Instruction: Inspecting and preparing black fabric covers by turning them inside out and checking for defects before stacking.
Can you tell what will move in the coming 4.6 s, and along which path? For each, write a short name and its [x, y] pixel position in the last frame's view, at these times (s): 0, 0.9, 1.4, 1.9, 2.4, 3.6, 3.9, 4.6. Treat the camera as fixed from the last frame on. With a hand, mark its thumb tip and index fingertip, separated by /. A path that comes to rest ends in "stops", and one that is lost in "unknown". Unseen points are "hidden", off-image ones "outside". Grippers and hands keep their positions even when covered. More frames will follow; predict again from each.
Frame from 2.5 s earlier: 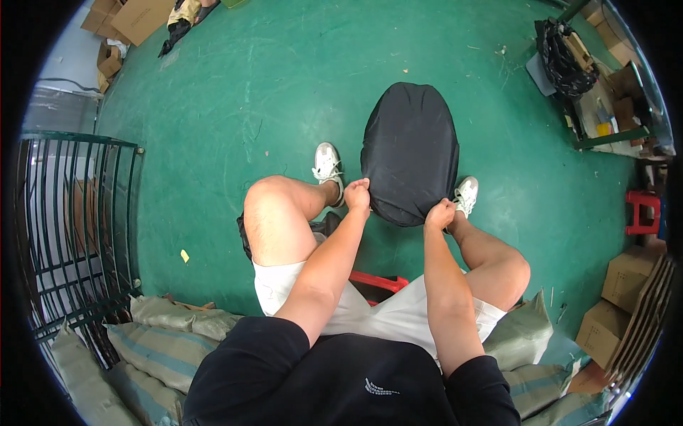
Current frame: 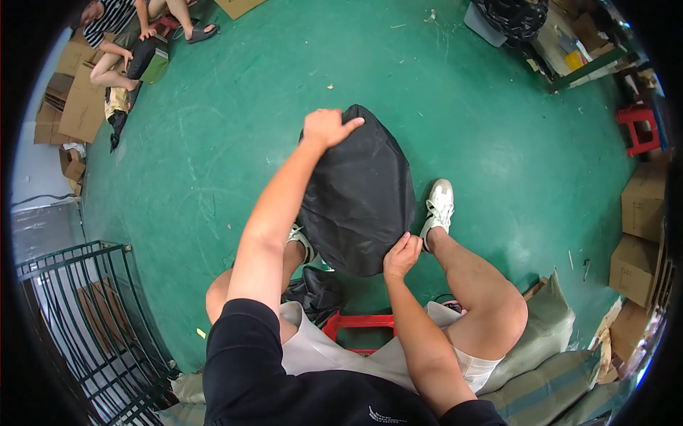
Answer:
left hand: [362, 122]/[336, 123] [362, 178]/[339, 151] [344, 203]/[309, 184] [336, 244]/[323, 255] [227, 307]/[221, 289] unknown
right hand: [406, 233]/[405, 238] [400, 196]/[415, 184] unknown

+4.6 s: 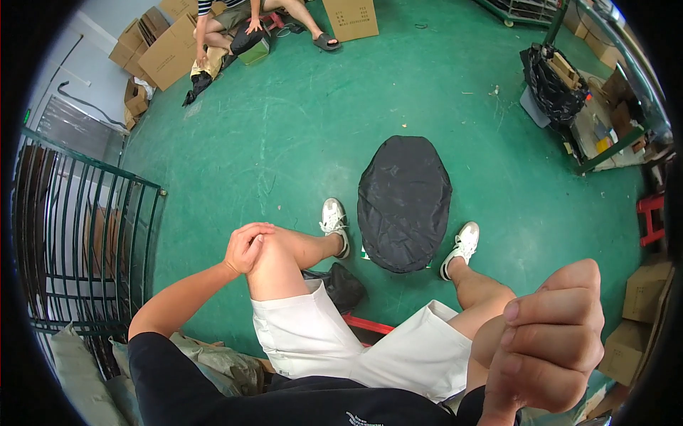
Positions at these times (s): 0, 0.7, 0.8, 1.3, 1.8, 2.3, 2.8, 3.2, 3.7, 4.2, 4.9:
black fabric cover: hidden hidden hidden hidden hidden [278, 281] [247, 283] [228, 258] [231, 263] [235, 260] [237, 258]
left hand: [261, 237]/[271, 232] [260, 236]/[270, 231] [261, 235]/[270, 231] [313, 291]/[311, 291] [315, 289]/[303, 286] [284, 288]/[275, 286] [237, 289]/[236, 290] [215, 266]/[227, 272] [246, 281]/[251, 281] [248, 278]/[253, 280] [251, 271]/[255, 282]
right hand: outside/[530, 356] outside/[487, 355] outside/[477, 354] [420, 256]/[426, 248] [407, 263]/[410, 254] [398, 263]/[403, 253] [387, 261]/[387, 243] [394, 202]/[417, 172] [381, 218]/[405, 192] [378, 230]/[398, 204] [379, 227]/[398, 201]

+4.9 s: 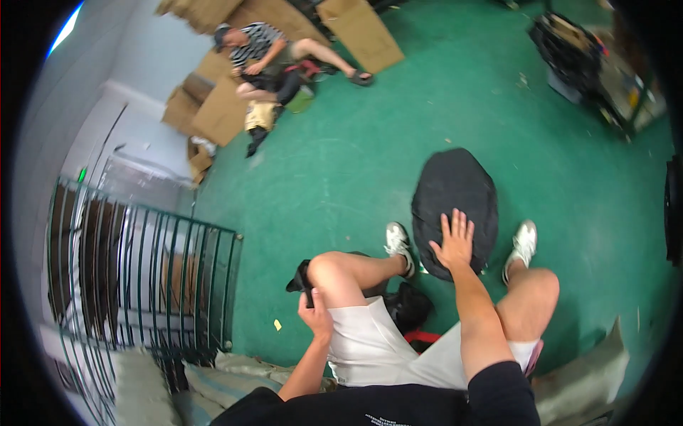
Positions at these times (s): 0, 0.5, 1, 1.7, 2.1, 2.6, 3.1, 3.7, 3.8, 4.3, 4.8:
black fabric cover: [302, 279] [301, 278] [299, 273] [443, 186] [466, 172] [394, 160] [394, 193] [376, 179] [354, 178] [398, 177] [430, 158]
left hand: [315, 289]/[319, 298] [315, 285]/[322, 296] [313, 284]/[320, 294] [452, 244]/[444, 234] [421, 171]/[429, 194] [355, 155]/[361, 142] [364, 177]/[368, 170] [331, 168]/[338, 157] [318, 172]/[320, 166] [362, 164]/[371, 154] [396, 154]/[390, 139]
right hand: [432, 241]/[447, 214] [435, 230]/[452, 202] [431, 220]/[441, 203] [462, 168]/[453, 158] [497, 155]/[480, 149] [478, 147]/[457, 144] [427, 195]/[435, 192] [457, 190]/[458, 195] [458, 206]/[463, 212] [442, 185]/[437, 195] [473, 160]/[460, 162]

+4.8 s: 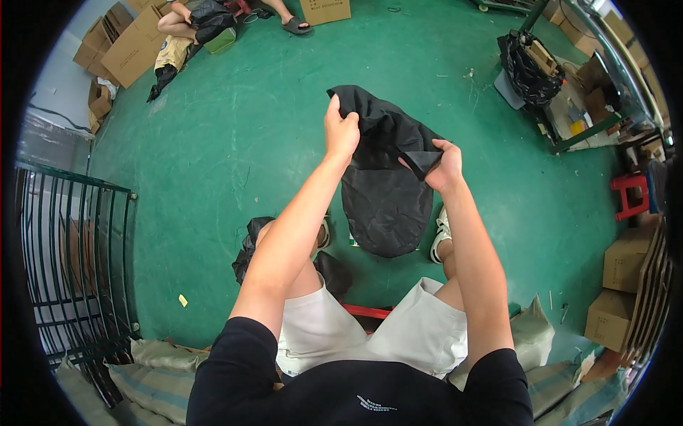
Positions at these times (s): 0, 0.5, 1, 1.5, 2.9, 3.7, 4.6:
black fabric cover: [386, 128] [410, 125] [438, 128] [418, 121] [390, 183] [410, 144] [390, 145]
left hand: [350, 116]/[344, 97] [359, 118]/[341, 79] [370, 126]/[352, 117] [388, 127]/[388, 130] [379, 160]/[405, 161] [369, 128]/[382, 127] [323, 93]/[337, 99]
right hand: [434, 141]/[415, 138] [462, 137]/[432, 128] [471, 149]/[459, 144] [451, 152]/[443, 120] [423, 156]/[420, 138] [479, 131]/[474, 120] [475, 137]/[469, 130]

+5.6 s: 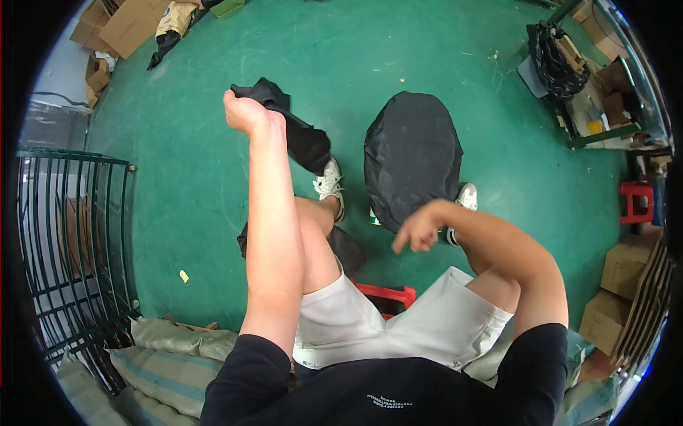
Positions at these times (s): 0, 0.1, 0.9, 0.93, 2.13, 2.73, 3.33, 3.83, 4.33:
black fabric cover: [290, 122] [299, 117] [434, 159] [430, 157] [478, 173] [451, 141] [474, 153] [467, 134] [463, 131]
left hand: [227, 93]/[239, 87] [230, 92]/[241, 85] [425, 104]/[435, 124] [429, 100]/[440, 122] [414, 146]/[446, 106] [404, 97]/[421, 64] [425, 102]/[438, 99] [422, 114]/[405, 85] [408, 101]/[409, 81]
right hand: [420, 246]/[400, 247] [442, 255]/[438, 260] [435, 173]/[473, 130] [438, 172]/[474, 133] [526, 150]/[511, 137] [548, 198]/[498, 138] [538, 170]/[515, 125] [534, 152]/[524, 122] [536, 151]/[530, 113]

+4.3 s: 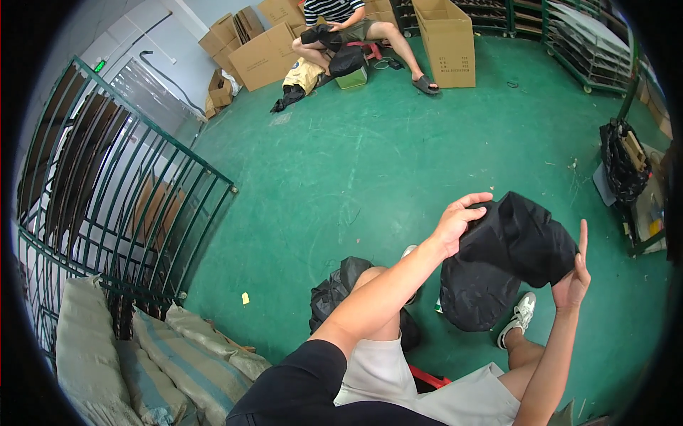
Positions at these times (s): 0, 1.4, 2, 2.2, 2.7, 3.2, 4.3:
black fabric cover: [523, 239] [488, 242] [497, 211] [503, 207] [484, 254] [482, 262] [482, 269]
left hand: [485, 210]/[490, 194] [457, 218]/[459, 222] [479, 196]/[467, 182] [482, 197]/[468, 177] [448, 256]/[434, 239] [448, 279]/[433, 272] [448, 299]/[436, 306]
right hand: [577, 256]/[580, 223] [513, 247]/[514, 249] [526, 218]/[532, 211] [532, 211]/[539, 208] [508, 280]/[518, 282] [501, 293]/[508, 300] [500, 308]/[500, 311]

